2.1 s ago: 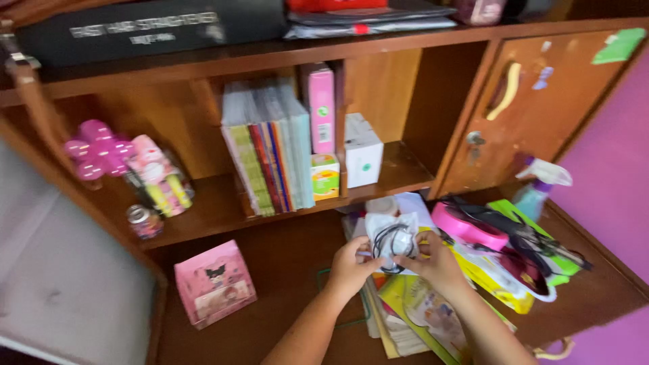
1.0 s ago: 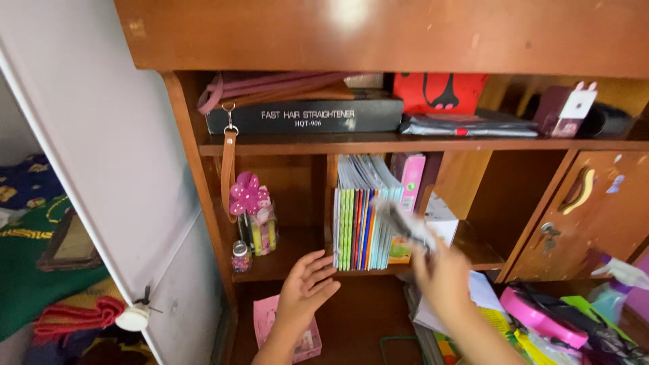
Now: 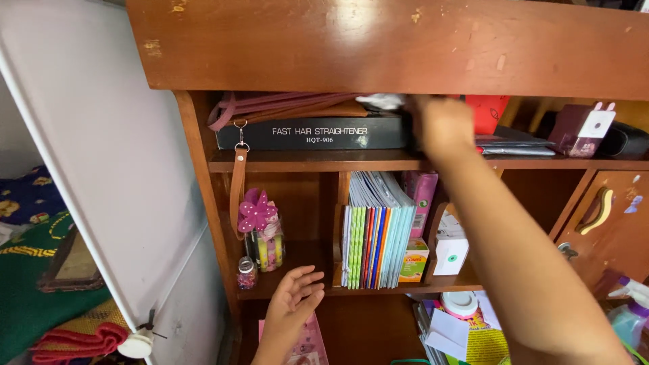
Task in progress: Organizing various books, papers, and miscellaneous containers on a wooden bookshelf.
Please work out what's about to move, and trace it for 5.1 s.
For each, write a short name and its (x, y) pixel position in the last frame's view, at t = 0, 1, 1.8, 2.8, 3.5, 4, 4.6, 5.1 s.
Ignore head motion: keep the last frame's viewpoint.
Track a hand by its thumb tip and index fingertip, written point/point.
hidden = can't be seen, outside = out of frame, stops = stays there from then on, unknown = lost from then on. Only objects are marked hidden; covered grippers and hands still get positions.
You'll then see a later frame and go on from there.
white plastic bag with black cord: (383, 102) (391, 118) (378, 121) (389, 102) stops
round pink and white jar: (459, 303) (459, 303) (459, 303) (459, 303) (475, 307) (463, 312) (489, 312) (551, 123)
left hand: (320, 292)/(314, 269) (318, 290)/(317, 276) (316, 291)/(312, 275) (323, 298)/(320, 280) (432, 357)/(432, 346) (422, 345)/(419, 322) (473, 286)/(469, 290) (490, 183)/(501, 140)
right hand: (420, 111)/(416, 98) (403, 93)/(409, 88) (380, 151)/(388, 107) (422, 114)/(415, 103) (462, 319)/(483, 297) (460, 324)/(476, 305) (504, 357)/(497, 309) (569, 137)/(585, 123)

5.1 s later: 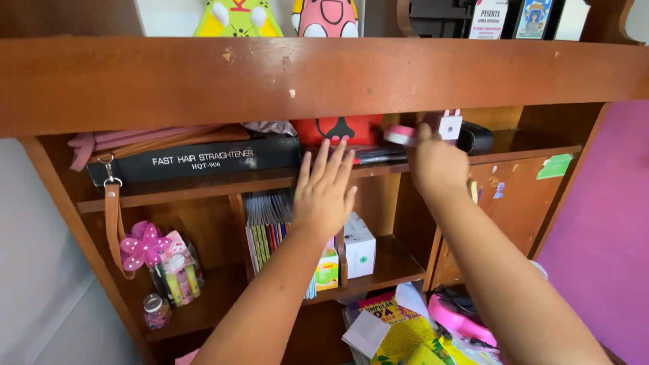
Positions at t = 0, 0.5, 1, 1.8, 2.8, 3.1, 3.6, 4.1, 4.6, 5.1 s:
pink heart-shaped box: (458, 319) (458, 319) (458, 319) (458, 316) outside outside outside outside outside outside
left hand: (353, 190)/(352, 153) (353, 204)/(347, 159) (370, 235)/(373, 183) (374, 344)/(370, 317) outside/(271, 355) outside/(273, 354) outside/(283, 352) outside/(270, 349) outside/(271, 350) outside/(288, 364)
right hand: (415, 145)/(424, 133) (397, 144)/(402, 131) (410, 203)/(413, 192) (470, 334)/(464, 315) outside/(317, 339) outside/(306, 338) outside/(310, 348) (345, 361)/(344, 342) outside/(298, 360) (335, 351)/(332, 341)

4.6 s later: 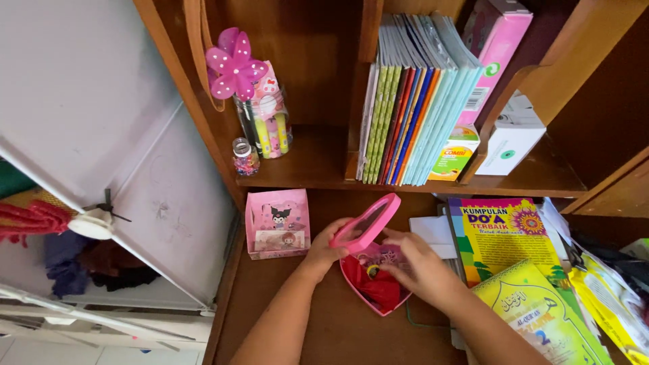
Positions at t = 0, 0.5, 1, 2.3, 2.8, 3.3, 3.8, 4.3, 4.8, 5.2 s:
pink heart-shaped box: (373, 278) (389, 275) (389, 274) (381, 234) (304, 201) (299, 198) (294, 185) (290, 164) (294, 154) (292, 149)
clear pen holder with pens: (268, 125) (268, 125) (268, 125) (268, 125) (268, 125) (276, 128) (282, 108) (305, 129) (315, 119) (310, 114)
left hand: (350, 251)/(355, 221) (372, 311)/(374, 241) (366, 310)/(369, 235) (342, 238)/(349, 223) (274, 203)/(281, 204) (271, 203)/(270, 198) (290, 209)/(257, 180) (299, 188)/(268, 160) (311, 176)/(287, 135) (310, 173)/(290, 128)
right hand: (386, 265)/(389, 243) (427, 244)/(424, 233) (414, 269)/(411, 241) (418, 247)/(422, 217) (322, 235)/(323, 200) (262, 133)/(274, 94) (270, 101)/(278, 71) (287, 126)/(305, 100) (321, 120)/(324, 86) (312, 153)/(324, 116)

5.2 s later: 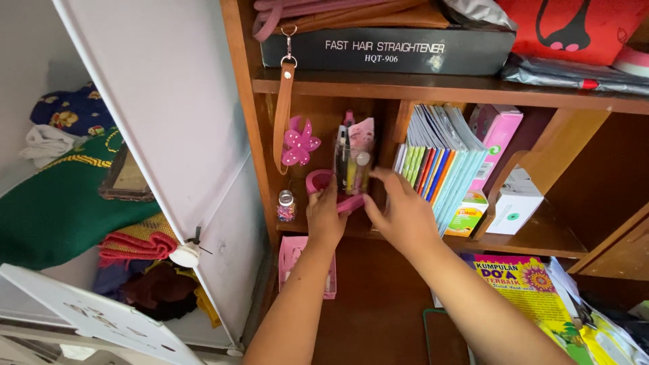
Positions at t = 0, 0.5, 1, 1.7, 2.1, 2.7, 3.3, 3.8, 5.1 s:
small glass jar of beads: (286, 207) hidden hidden (320, 187) (313, 164) (321, 169) (315, 171) (313, 172) (324, 173)
lime green At-Tartil book: (544, 343) (544, 343) (544, 343) (544, 343) (544, 343) (544, 343) (544, 343) (544, 343) outside
left hand: (348, 213)/(334, 175) (309, 208)/(305, 184) (300, 201)/(299, 190) (325, 186)/(321, 167) (316, 164)/(313, 146) (318, 167)/(307, 147) (317, 182)/(307, 159) (317, 183)/(309, 163) (481, 338)/(480, 334)
right hand: (365, 198)/(377, 170) (403, 229)/(408, 217) (394, 245)/(396, 236) (399, 243)/(399, 236) (390, 244)/(389, 239) (387, 247)/(385, 243) (388, 248)/(388, 245) (387, 247)/(386, 243) outside

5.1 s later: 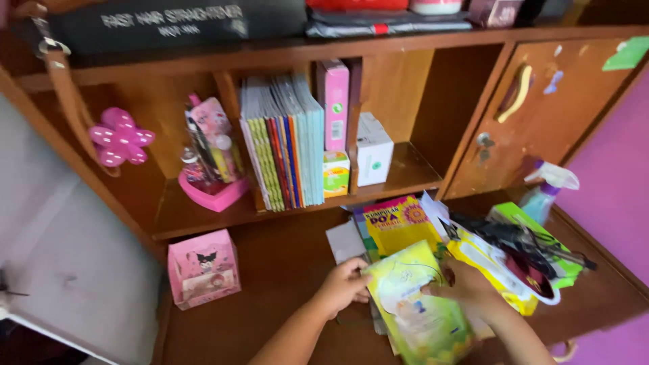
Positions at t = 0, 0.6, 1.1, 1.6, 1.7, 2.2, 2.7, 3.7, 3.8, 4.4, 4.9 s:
lime green At-Tartil book: (416, 302) (418, 128) (392, 134) (393, 130) (392, 130) (377, 129) (359, 137) (250, 177) (241, 156) (258, 164) (231, 151)
left hand: (370, 278)/(370, 274) (277, 201)/(277, 178) (289, 208)/(297, 176) (290, 209)/(290, 173) (289, 210)/(290, 173) (287, 209)/(290, 177) (298, 208)/(258, 181) (276, 200)/(257, 173) (273, 200)/(258, 172) (278, 206)/(253, 174) (279, 204)/(267, 181)
right hand: (429, 297)/(443, 278) (382, 192)/(381, 182) (357, 176)/(358, 175) (360, 172)/(365, 169) (359, 172)/(359, 171) (346, 178)/(347, 178) (329, 185)/(331, 183) (260, 209)/(261, 183) (258, 200)/(257, 175) (265, 205)/(260, 184) (252, 191)/(256, 160)

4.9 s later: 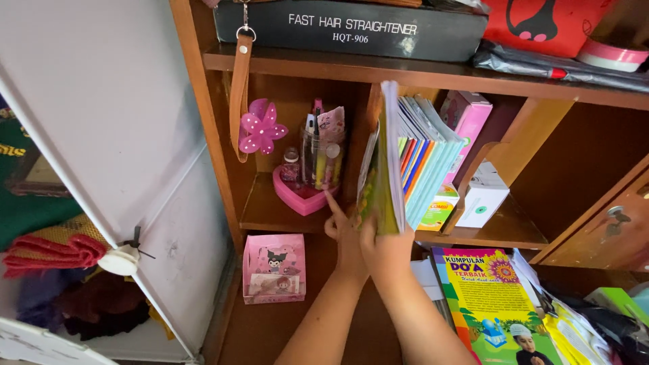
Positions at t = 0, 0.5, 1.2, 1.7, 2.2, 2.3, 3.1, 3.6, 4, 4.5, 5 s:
lime green At-Tartil book: (385, 167) (381, 164) (375, 169) (375, 161) (375, 160) (374, 159) (375, 159) (370, 171) stops
left hand: (380, 224)/(374, 198) (355, 210)/(354, 189) (371, 207)/(365, 185) (366, 203)/(378, 171) (365, 195)/(376, 180) (365, 196)/(376, 180) (366, 190)/(368, 181) (376, 197)/(371, 186) (472, 285)/(467, 268) (465, 309)/(464, 291) (460, 307)/(461, 289)
right hand: (377, 209)/(392, 179) (365, 205)/(366, 194) (368, 225)/(381, 219) (372, 206)/(379, 204) (371, 206)/(381, 203) (369, 206)/(380, 203) (370, 212)/(375, 210) (380, 226)/(388, 217) (499, 282)/(512, 274) (497, 305)/(538, 294) (486, 302)/(538, 291)

